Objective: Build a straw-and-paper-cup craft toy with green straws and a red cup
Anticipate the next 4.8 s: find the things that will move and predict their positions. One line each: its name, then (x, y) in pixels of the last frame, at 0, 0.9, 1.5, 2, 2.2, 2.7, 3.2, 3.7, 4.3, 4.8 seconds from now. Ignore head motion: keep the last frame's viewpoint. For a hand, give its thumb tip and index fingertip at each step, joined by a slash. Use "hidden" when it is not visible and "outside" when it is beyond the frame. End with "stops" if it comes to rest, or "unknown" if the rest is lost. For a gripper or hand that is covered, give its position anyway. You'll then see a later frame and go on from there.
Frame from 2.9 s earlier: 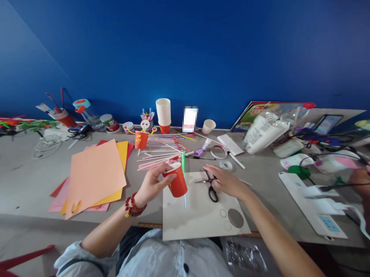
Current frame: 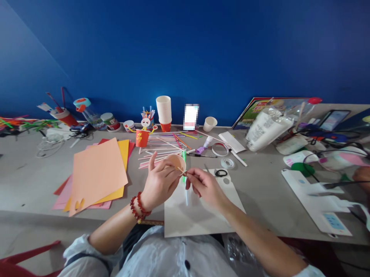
thin wooden stick: (208, 188) (210, 186) (195, 178) (196, 180) (186, 174) (190, 168) (189, 170) (204, 197) (206, 198) (187, 175)
left hand: (178, 174)/(183, 176) (180, 175)/(184, 177) (181, 174)/(183, 177) (179, 173)/(183, 175) (181, 174)/(182, 177) (163, 153)/(167, 149) (181, 174)/(182, 167) (178, 171)/(183, 173) (177, 171)/(181, 173) (179, 170)/(180, 173)
right hand: (188, 174)/(184, 179) (190, 176)/(186, 177) (189, 176)/(186, 178) (189, 174)/(186, 179) (189, 176)/(186, 177) (193, 171)/(190, 169) (192, 173)/(188, 172) (188, 171)/(186, 177) (186, 174)/(185, 178) (188, 178)/(187, 181)

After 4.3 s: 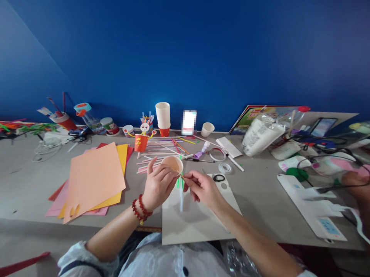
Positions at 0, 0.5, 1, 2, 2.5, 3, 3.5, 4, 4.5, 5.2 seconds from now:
red paper cup with gold print: (173, 168) (174, 175) (177, 178) (174, 169) (174, 168) (180, 183) (179, 192) (175, 189) (174, 180) (170, 183)
thin wooden stick: (203, 202) (185, 180) (188, 180) (209, 207) (208, 207) (212, 190) (209, 189) stops
left hand: (175, 176)/(179, 177) (177, 175)/(178, 178) (178, 175)/(179, 178) (177, 177)/(179, 179) (175, 177)/(180, 179) (173, 177)/(173, 180) (172, 182)/(175, 181) (175, 183)/(175, 181) (178, 184)/(176, 159) (167, 167)/(181, 165)
right hand: (184, 178)/(184, 182) (186, 183)/(185, 186) (186, 183)/(185, 185) (186, 179)/(187, 184) (184, 180)/(186, 184) (195, 173)/(193, 170) (189, 178)/(186, 178) (187, 182)/(185, 178) (187, 181)/(186, 178) (188, 181)/(183, 174)

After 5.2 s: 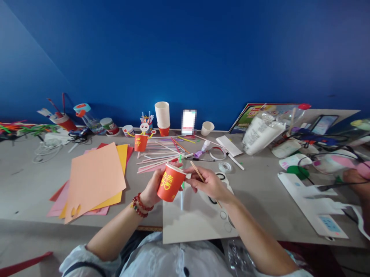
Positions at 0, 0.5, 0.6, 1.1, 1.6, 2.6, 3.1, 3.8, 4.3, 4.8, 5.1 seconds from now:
red paper cup with gold print: (171, 182) (174, 181) (182, 185) (184, 183) (180, 182) (176, 186) (174, 187) (173, 187) (173, 188) (175, 189) (174, 192)
thin wooden stick: (207, 186) (207, 185) (207, 185) (208, 181) (209, 185) (209, 184) (259, 165) (252, 175) (253, 214) (257, 211) (248, 205)
clear tape roll: (225, 167) (225, 167) (225, 167) (225, 167) (225, 167) (225, 167) (225, 167) (228, 167) (229, 197) stops
left hand: (166, 167)/(181, 164) (169, 175)/(175, 160) (174, 182)/(177, 162) (179, 188)/(181, 164) (175, 183)/(176, 165) (180, 189)/(182, 175) (179, 189)/(180, 177) (178, 188)/(179, 176) (177, 189)/(178, 176) (178, 190)/(179, 178) (179, 192)/(180, 178)
right hand: (187, 181)/(183, 173) (190, 178)/(187, 177) (190, 177)/(188, 176) (192, 173)/(189, 172) (196, 180)/(189, 175) (198, 176)/(190, 173) (265, 157)/(254, 163) (231, 172)/(229, 171) (239, 204)/(230, 198) (239, 199)/(228, 196) (236, 195)/(228, 189)

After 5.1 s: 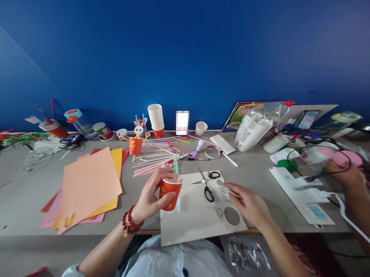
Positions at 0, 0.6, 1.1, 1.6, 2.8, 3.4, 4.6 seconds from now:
red paper cup with gold print: (170, 192) (169, 184) (173, 186) (171, 188) (164, 185) (166, 187) (172, 191)
thin wooden stick: (243, 200) (177, 185) (172, 187) hidden (219, 170) (205, 161) (205, 161)
black-handled scissors: (206, 183) (206, 183) (206, 183) (206, 183) (206, 183) (202, 183) (179, 177)
left hand: (174, 193)/(175, 178) (170, 192)/(160, 162) (180, 201)/(168, 172) (171, 192)/(167, 167) (160, 177)/(159, 180) (162, 178)/(161, 180) (170, 183)/(170, 184)
right hand: (231, 192)/(223, 187) (180, 186)/(177, 182) (187, 186)/(183, 184) (187, 185)/(179, 176) (207, 167)/(208, 171) (206, 175)/(208, 176) (200, 175)/(199, 173)

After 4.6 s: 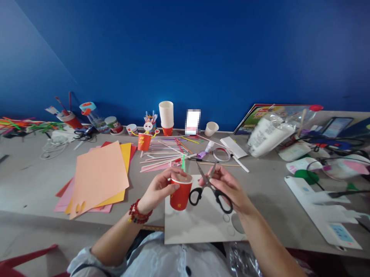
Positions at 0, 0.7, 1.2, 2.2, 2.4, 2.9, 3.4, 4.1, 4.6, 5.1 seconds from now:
red paper cup with gold print: (180, 192) (177, 193) (177, 200) (177, 197) (177, 197) (180, 193) (180, 188) (177, 179) (175, 175) (176, 182)
black-handled scissors: hidden (210, 193) (207, 201) (212, 195) (211, 200) hidden (215, 208) (210, 199) (209, 194) (210, 202)
left hand: (179, 183)/(178, 184) (178, 186)/(178, 187) (182, 193)/(187, 194) (177, 189)/(183, 182) (178, 191)/(187, 185) (181, 186)/(181, 186) (181, 183)/(183, 184) (181, 185)/(182, 184) (179, 182)/(182, 184) (180, 182)/(181, 179)
right hand: (210, 178)/(209, 175) (201, 181)/(203, 184) (195, 191)/(198, 192) (214, 198)/(191, 184) (212, 204)/(191, 184) (205, 187)/(203, 187) (199, 195)/(195, 193) (196, 192)/(192, 191) (194, 186)/(190, 188) (194, 191)/(186, 190)

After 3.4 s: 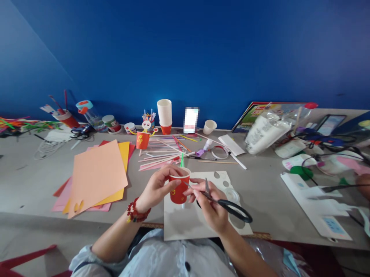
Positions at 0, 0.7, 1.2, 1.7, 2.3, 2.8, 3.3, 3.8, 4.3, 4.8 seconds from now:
red paper cup with gold print: (179, 185) (176, 176) (174, 172) (175, 180) (178, 179) (175, 173) (174, 180) (171, 170) (171, 167) (175, 171)
black-handled scissors: (214, 201) (209, 194) (206, 190) (207, 195) (212, 193) (208, 192) (207, 200) (204, 186) (207, 185) (207, 192)
right hand: (197, 192)/(193, 190) (195, 189)/(191, 188) (193, 183)/(189, 185) (193, 188)/(185, 187) (196, 185)/(189, 184) (193, 185)/(187, 184) (191, 191)/(183, 190) (191, 181)/(189, 182) (193, 179)/(190, 181) (193, 185)/(186, 186)

